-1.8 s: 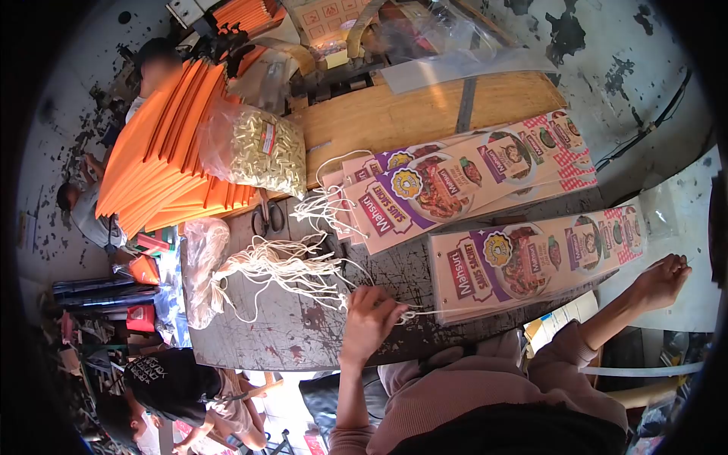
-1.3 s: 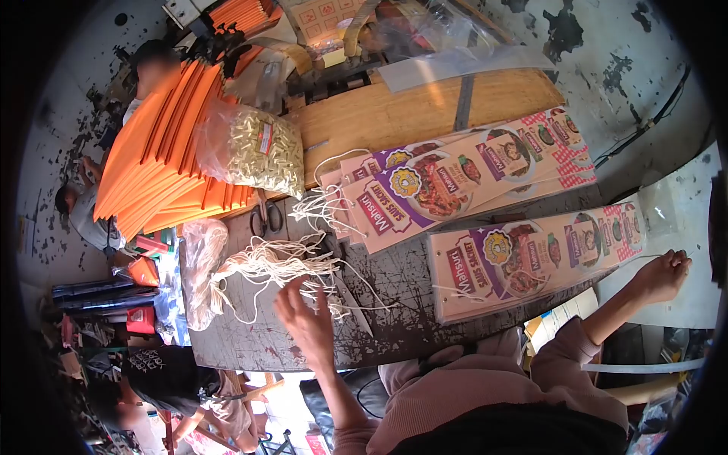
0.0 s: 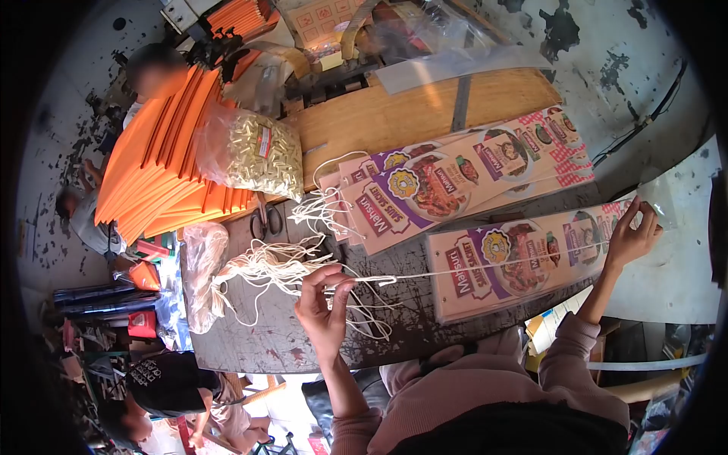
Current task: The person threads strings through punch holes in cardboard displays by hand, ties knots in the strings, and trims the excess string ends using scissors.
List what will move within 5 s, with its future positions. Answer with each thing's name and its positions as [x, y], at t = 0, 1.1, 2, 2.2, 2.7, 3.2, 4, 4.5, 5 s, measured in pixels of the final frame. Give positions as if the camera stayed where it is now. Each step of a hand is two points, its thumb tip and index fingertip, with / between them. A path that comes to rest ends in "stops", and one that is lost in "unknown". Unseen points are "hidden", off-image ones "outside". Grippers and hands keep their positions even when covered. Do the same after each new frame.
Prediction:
white string: [478, 268] [486, 277] [438, 304] [415, 287] [414, 314] [450, 300] [428, 295] [431, 292] [426, 298]
left hand: [351, 282]/[337, 269] [435, 292]/[440, 282] [410, 275]/[403, 253] [387, 285]/[369, 259] [428, 320]/[379, 268] [440, 311]/[391, 270] [435, 301]/[426, 290] [434, 302]/[426, 294] [421, 311]/[420, 298]
right hand: [637, 198]/[638, 202] [505, 265]/[503, 256] [472, 332]/[470, 325] [473, 322]/[472, 314] [433, 320]/[432, 305] [456, 307]/[454, 294] [446, 301]/[442, 290] [444, 302]/[443, 288] [442, 307]/[439, 294]

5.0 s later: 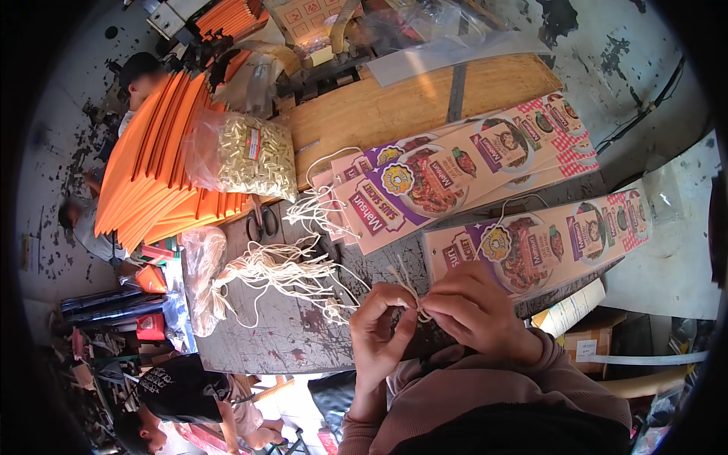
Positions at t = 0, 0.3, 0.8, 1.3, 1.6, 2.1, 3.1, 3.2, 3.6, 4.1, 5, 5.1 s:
white string: [417, 303] [422, 303] [428, 321] [429, 328] [430, 335] [428, 332] [427, 327] [425, 327] [424, 310] [427, 310] [442, 303] [443, 305]
left hand: [414, 315]/[412, 303] [415, 311]/[414, 301] [424, 322]/[418, 311] [427, 340]/[417, 328] [424, 342]/[411, 331] [420, 326]/[417, 325] [428, 326]/[414, 320] [427, 323]/[413, 323] [420, 319]/[399, 331] [418, 318]/[411, 320] [437, 312]/[420, 308] [435, 310]/[418, 311]
right hand: [434, 312]/[429, 300] [434, 312]/[433, 302] [435, 319]/[438, 309] [435, 324]/[439, 314] [433, 333]/[432, 321] [429, 331]/[427, 319] [426, 327]/[429, 314] [425, 324]/[427, 313] [434, 314]/[436, 301] [435, 322]/[432, 306] [453, 301]/[455, 294] [455, 304]/[457, 296]

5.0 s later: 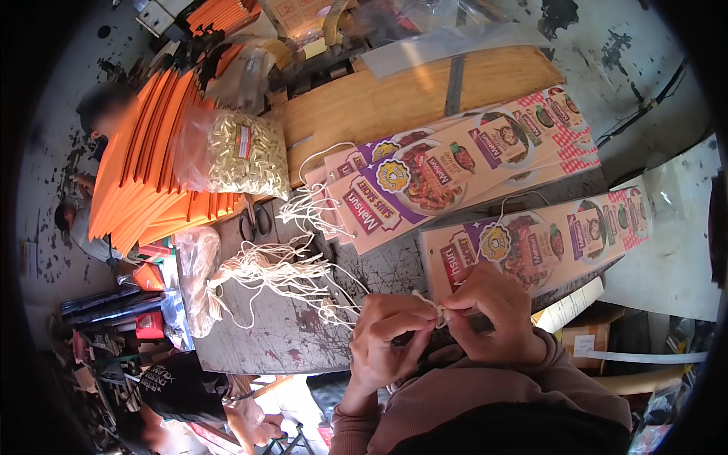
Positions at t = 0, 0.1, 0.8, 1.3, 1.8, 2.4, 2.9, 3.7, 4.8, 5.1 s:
white string: [439, 312] [440, 314] [438, 319] [442, 312] [434, 317] [431, 301] [402, 313] [440, 304] [632, 249] [624, 273]
left hand: [434, 319]/[416, 317] [433, 317]/[415, 322] [435, 325]/[423, 319] [437, 320]/[424, 308] [425, 321]/[418, 314] [400, 329]/[388, 335] [345, 328]/[333, 331] [315, 312]/[310, 320] [297, 299]/[285, 286] [408, 290]/[398, 284]
right hand: [451, 308]/[453, 303] [453, 312]/[455, 305] [451, 315]/[453, 311] [451, 313]/[459, 310] [441, 316]/[448, 296] [480, 270]/[478, 264] [621, 217]/[623, 186] [570, 283]/[558, 286] [674, 242]/[671, 236] [684, 252]/[692, 245]

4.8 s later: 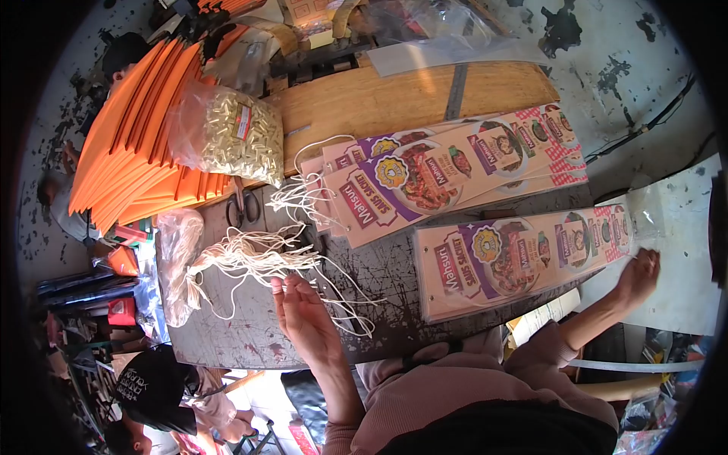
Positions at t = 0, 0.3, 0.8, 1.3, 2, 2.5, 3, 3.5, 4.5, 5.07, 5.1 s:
pink printed cardboard display: [535, 253] [535, 253] [535, 253] [535, 253] [535, 253] [536, 253] [539, 253] [519, 265] [489, 274] [507, 275] [507, 275]
white string: [614, 260] [607, 282] [485, 255] [474, 240] [486, 238] [483, 231] [496, 229] [425, 312] [435, 320] [493, 302] [493, 302]
left hand: [289, 289]/[277, 276] [403, 286]/[393, 279] [424, 292]/[408, 282] [424, 310]/[415, 293] [464, 324]/[463, 298] [431, 319]/[421, 292] [441, 313]/[431, 297] [402, 319]/[406, 310] [336, 309]/[343, 308] [364, 297]/[371, 299] [365, 297]/[372, 299]
right hand: [655, 257]/[653, 251] [666, 265]/[674, 259] [496, 260]/[495, 252] [479, 246]/[479, 243] [486, 242]/[485, 239] [488, 240]/[486, 236] [499, 237]/[497, 234] [439, 312]/[440, 308] [508, 326]/[499, 320] [662, 225]/[663, 229] [663, 224]/[663, 230]

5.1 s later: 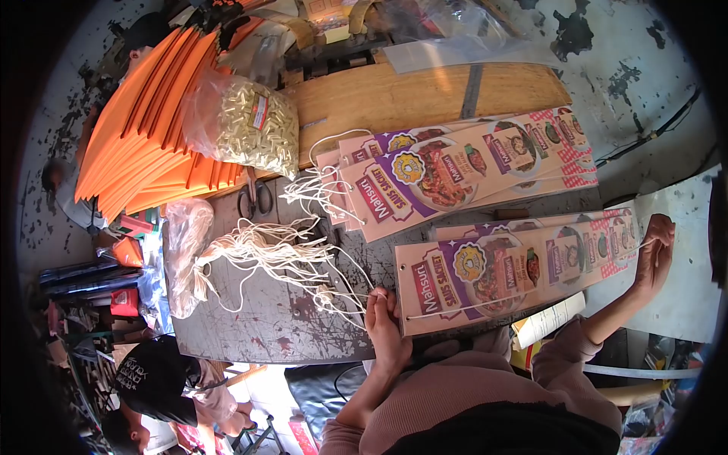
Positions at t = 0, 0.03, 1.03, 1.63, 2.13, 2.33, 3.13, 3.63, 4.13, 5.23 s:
pink printed cardboard display: [522, 272] [522, 272] [532, 267] [532, 267] [532, 267] [532, 267] [527, 256] stops
white string: [506, 299] [506, 299] [401, 292] [392, 293] [396, 294] [422, 276] [400, 283] [402, 277] [415, 285] [378, 336]
left hand: [378, 292]/[384, 294] [378, 292]/[385, 294] [368, 292]/[370, 278] [378, 296]/[376, 284] [360, 294]/[364, 289] [347, 294]/[351, 289] [326, 294]/[334, 289] [318, 298]/[322, 290] [316, 298]/[320, 290] [351, 324]/[370, 319]
right hand: [670, 230]/[670, 233] [670, 228]/[670, 235] [424, 293]/[424, 284] [406, 297]/[408, 289] [417, 301]/[420, 290] [507, 275]/[509, 270] [454, 263]/[456, 238] [485, 260]/[492, 253] [510, 271]/[514, 265] [455, 313]/[454, 301]

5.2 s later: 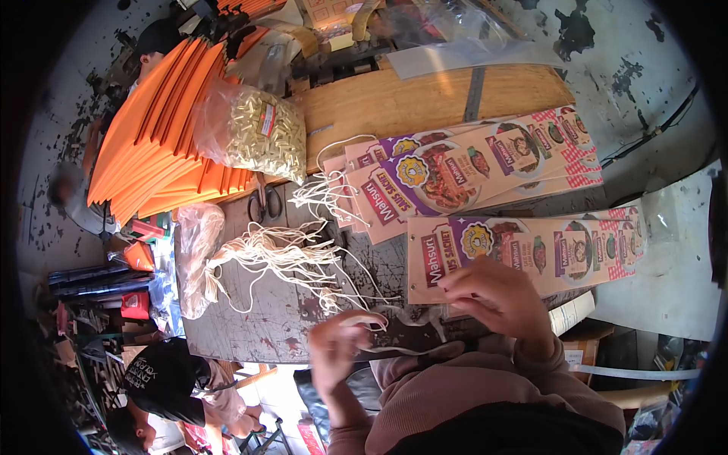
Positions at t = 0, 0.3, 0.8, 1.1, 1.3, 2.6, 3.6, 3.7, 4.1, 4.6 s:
white string: [381, 333] [257, 313] [297, 291] [297, 291] [297, 291] hidden hidden hidden hidden hidden
white string: hidden hidden [372, 319] [372, 319] [376, 318] [546, 286] [419, 285] [418, 285] [425, 280] [427, 271]
left hand: [355, 321]/[374, 317] [251, 318]/[267, 312] [314, 301]/[296, 280] [362, 315]/[358, 297] [369, 321]/[362, 294] [447, 286]/[455, 267] [403, 292]/[408, 281] [404, 293]/[410, 283] [397, 292]/[400, 280] [221, 399]/[227, 417]
right hand: [455, 311]/[454, 299] [400, 309]/[401, 299] [393, 316]/[396, 306] [397, 309]/[400, 300] [399, 320]/[399, 316] [670, 250]/[669, 250] [436, 289]/[436, 282] [430, 290]/[432, 284] [429, 298]/[428, 285] [423, 304]/[422, 291]

